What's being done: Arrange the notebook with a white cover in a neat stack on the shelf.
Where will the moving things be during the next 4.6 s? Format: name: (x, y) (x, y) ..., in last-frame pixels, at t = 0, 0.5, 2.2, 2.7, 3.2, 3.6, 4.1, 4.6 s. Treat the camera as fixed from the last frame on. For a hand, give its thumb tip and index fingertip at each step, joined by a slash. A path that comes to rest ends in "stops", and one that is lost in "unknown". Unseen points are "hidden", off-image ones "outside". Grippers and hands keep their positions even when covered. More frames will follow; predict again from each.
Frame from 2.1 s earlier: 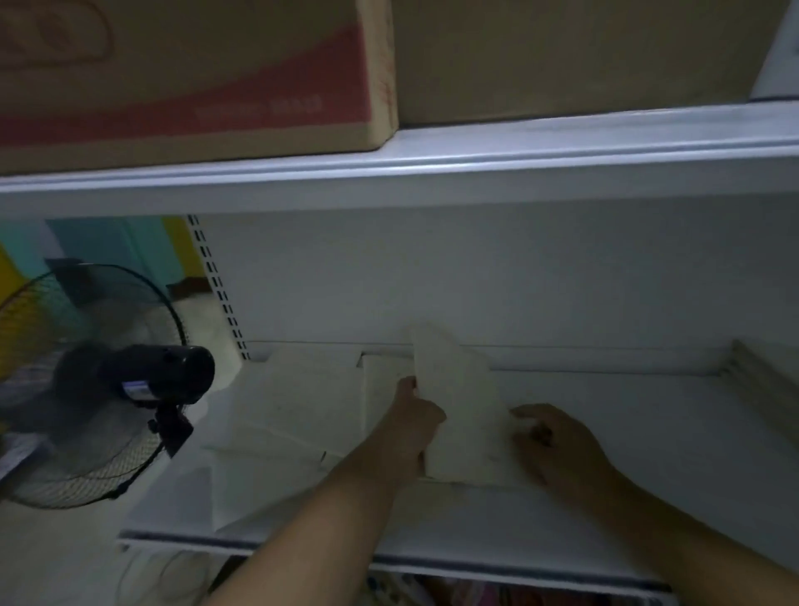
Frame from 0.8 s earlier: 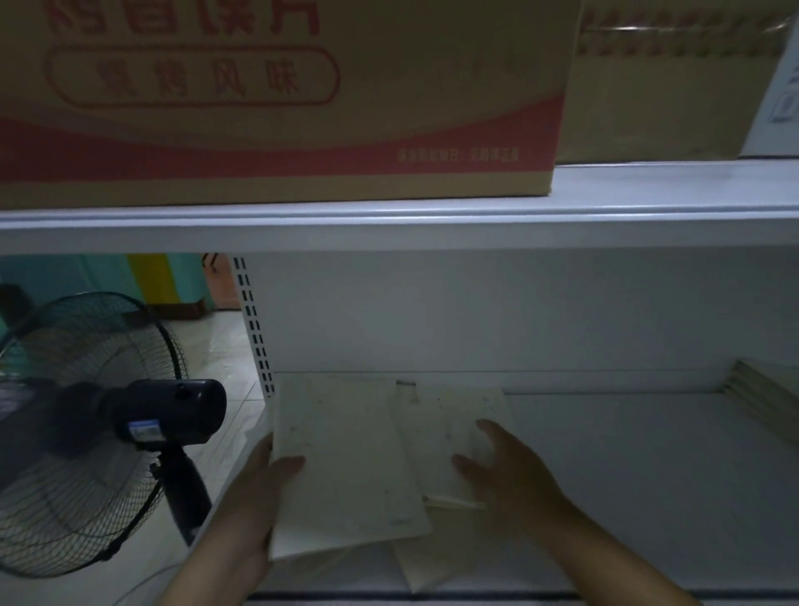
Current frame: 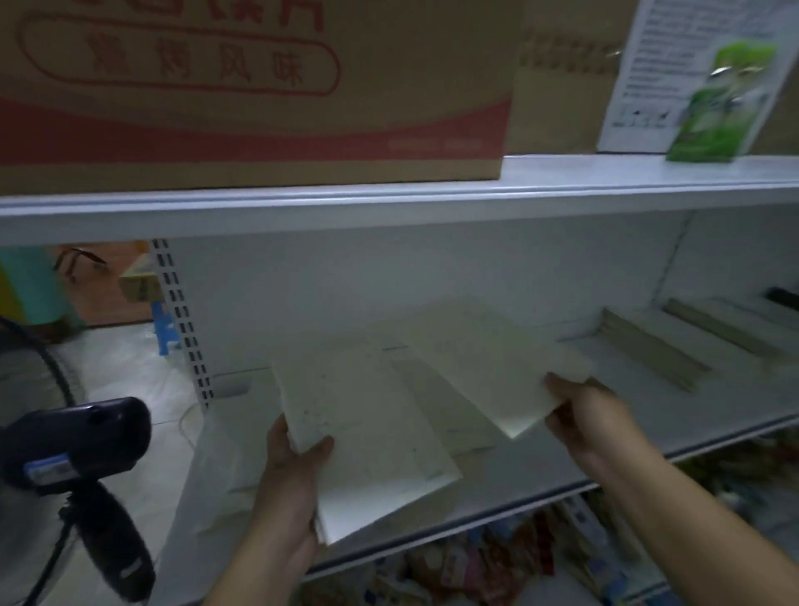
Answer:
bunch of white notebooks: (365, 444) (650, 440) outside outside outside outside stops
left hand: (331, 431)/(311, 399) (615, 431)/(588, 399) outside/(778, 307) unknown
right hand: (542, 374)/(536, 363) (752, 469)/(731, 457) outside unknown

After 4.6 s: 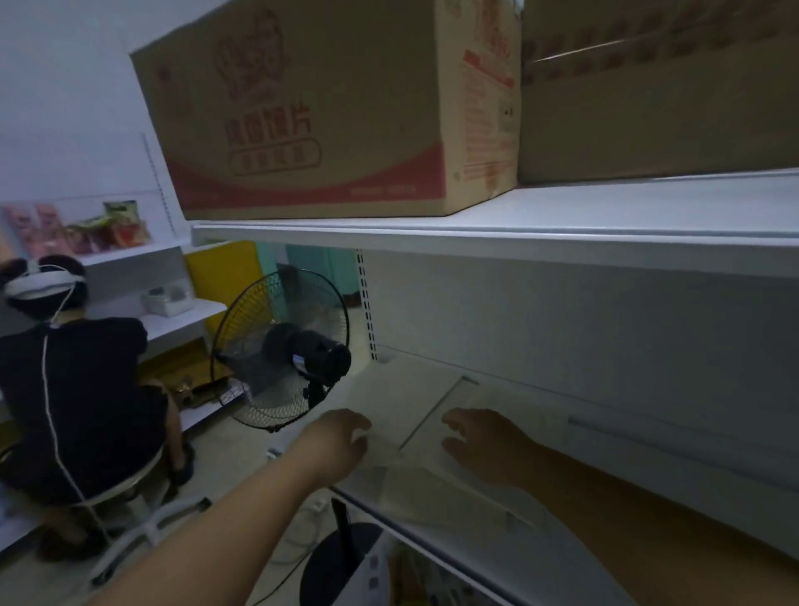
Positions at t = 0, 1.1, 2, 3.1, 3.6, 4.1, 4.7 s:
bunch of white notebooks: (402, 397) (381, 392) (368, 416) (466, 450) hidden hidden hidden
left hand: (368, 435)/(370, 417) (370, 406)/(381, 381) (370, 414)/(379, 394) (446, 404)/(458, 395) unknown
right hand: (441, 433)/(442, 412) (442, 449)/(451, 450) (462, 456)/(536, 453) (502, 494)/(513, 476) unknown

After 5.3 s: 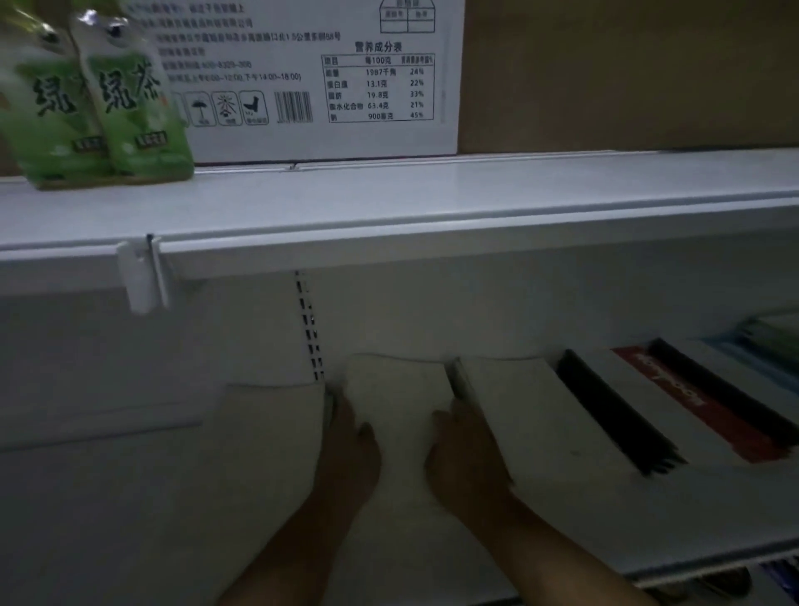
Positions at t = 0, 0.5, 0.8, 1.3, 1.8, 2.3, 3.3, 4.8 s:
bunch of white notebooks: (402, 431) (407, 429) (442, 411) stops
left hand: (364, 420)/(335, 383) (365, 392)/(343, 362) outside/(5, 436) outside outside outside outside outside
right hand: (439, 469)/(437, 442) (421, 425)/(431, 417) (119, 522)/(121, 461) outside outside outside outside outside

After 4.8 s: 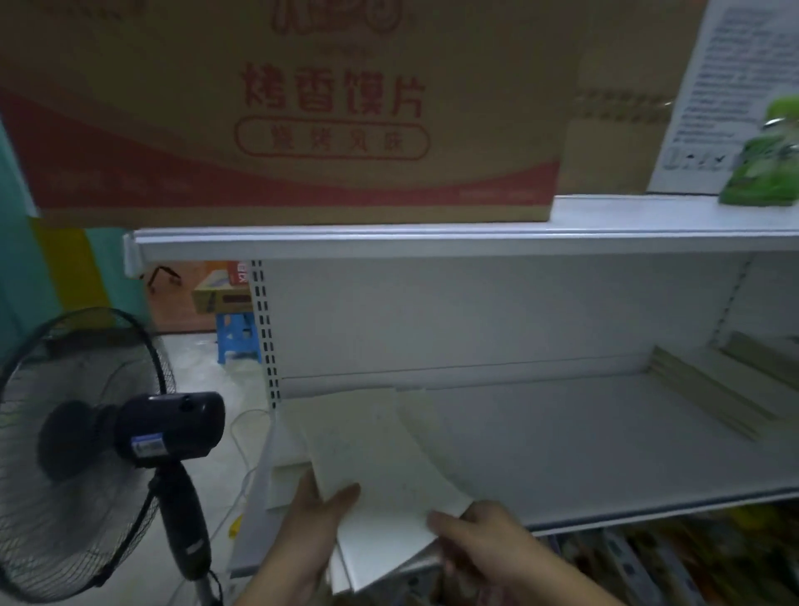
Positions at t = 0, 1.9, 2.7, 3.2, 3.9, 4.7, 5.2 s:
bunch of white notebooks: (381, 494) (737, 383) (740, 384) (736, 375) stops
stack of white notebooks: hidden hidden (356, 420) (356, 420) (357, 419) (308, 487) (295, 519)
left hand: (365, 484)/(349, 462) (796, 421)/(703, 358) (734, 378)/(677, 356) (508, 460)/(468, 436) (330, 444)/(303, 443) (273, 489)/(287, 468) (281, 467)/(290, 471)
right hand: (426, 517)/(445, 550) (770, 379)/(764, 370) (767, 366)/(758, 371) (569, 501)/(528, 460) (415, 425)/(399, 424) (362, 493)/(382, 439) (317, 509)/(313, 500)

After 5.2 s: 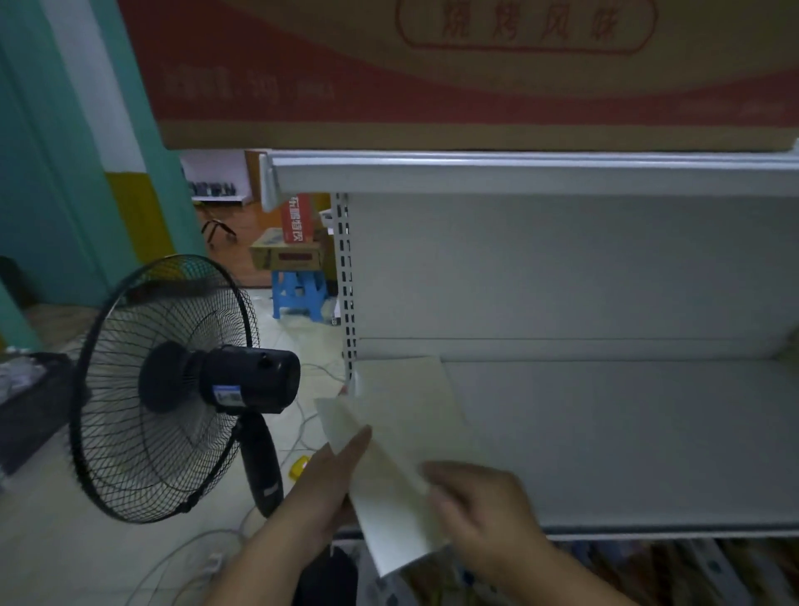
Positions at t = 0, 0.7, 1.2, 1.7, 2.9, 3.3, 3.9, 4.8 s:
stack of white notebooks: (387, 487) (420, 481) (477, 494) outside outside outside outside outside
left hand: (373, 434)/(380, 438) (390, 477)/(390, 448) (458, 461)/(458, 425) outside/(782, 440) outside outside outside outside
right hand: (430, 488)/(414, 475) (445, 391)/(445, 402) (616, 386)/(599, 382) outside outside outside outside outside

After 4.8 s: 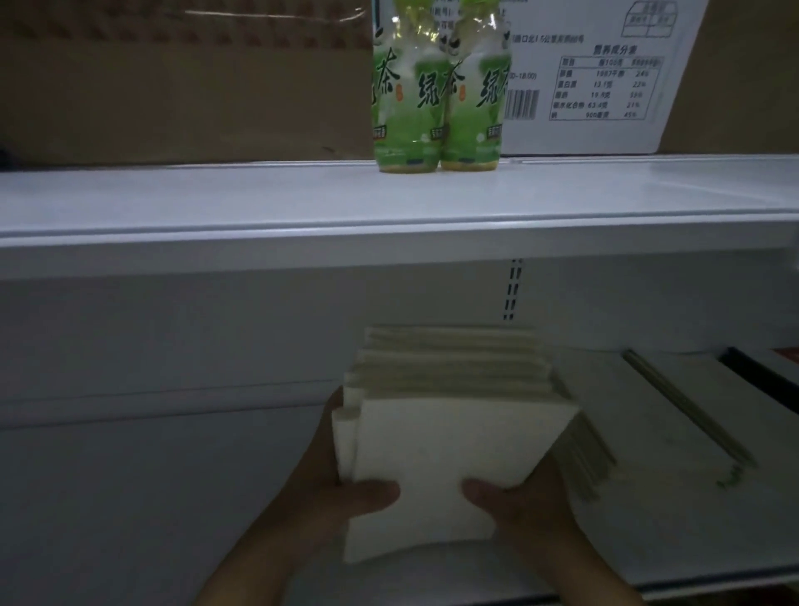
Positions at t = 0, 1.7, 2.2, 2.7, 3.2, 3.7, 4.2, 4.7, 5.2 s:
stack of white notebooks: (443, 450) hidden (421, 441) (460, 436) (457, 427) (454, 426) (454, 427) (456, 426) (446, 424)

